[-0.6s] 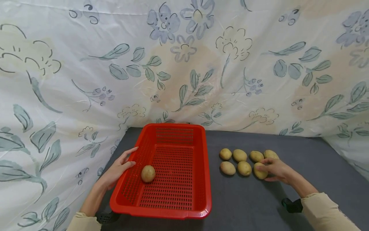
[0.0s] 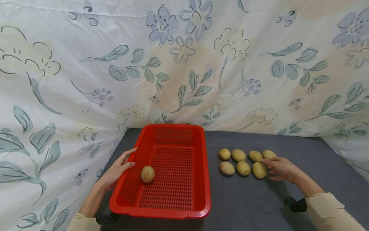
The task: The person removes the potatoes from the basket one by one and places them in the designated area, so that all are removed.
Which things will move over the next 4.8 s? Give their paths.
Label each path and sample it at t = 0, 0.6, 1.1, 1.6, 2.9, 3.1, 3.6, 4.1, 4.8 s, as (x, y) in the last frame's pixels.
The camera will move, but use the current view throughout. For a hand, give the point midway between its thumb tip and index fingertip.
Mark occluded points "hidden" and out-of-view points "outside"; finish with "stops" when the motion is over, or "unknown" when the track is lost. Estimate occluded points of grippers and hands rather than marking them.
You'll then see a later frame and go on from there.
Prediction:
right hand: (267, 160) (271, 145) (264, 141) (253, 136) (219, 128) (214, 127) (200, 125) (186, 129) (172, 133)

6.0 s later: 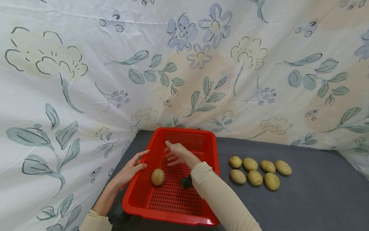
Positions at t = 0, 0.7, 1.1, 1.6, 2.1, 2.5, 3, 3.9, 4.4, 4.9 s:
yellow-brown oval potato: (158, 177) (158, 177) (158, 177) (158, 178) (158, 178) (158, 178) (158, 178) (167, 165) (178, 155) (191, 147)
right hand: (165, 147) (158, 155) (156, 161) (154, 174) (153, 177) (154, 177) (155, 176) (164, 163) (175, 152) (189, 144)

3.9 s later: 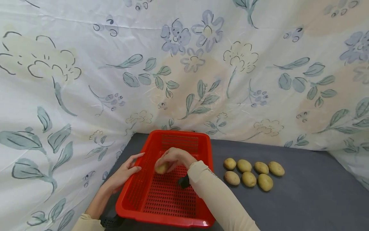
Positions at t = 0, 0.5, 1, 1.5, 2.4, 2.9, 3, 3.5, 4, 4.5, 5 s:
yellow-brown oval potato: (161, 167) (173, 157) (186, 149) (195, 145) (221, 145) (234, 148) (236, 149) (250, 154) (262, 159) (274, 167) (280, 179)
right hand: (158, 165) (170, 154) (184, 146) (194, 142) (220, 141) (233, 144) (236, 144) (252, 148) (263, 153) (276, 162) (284, 174)

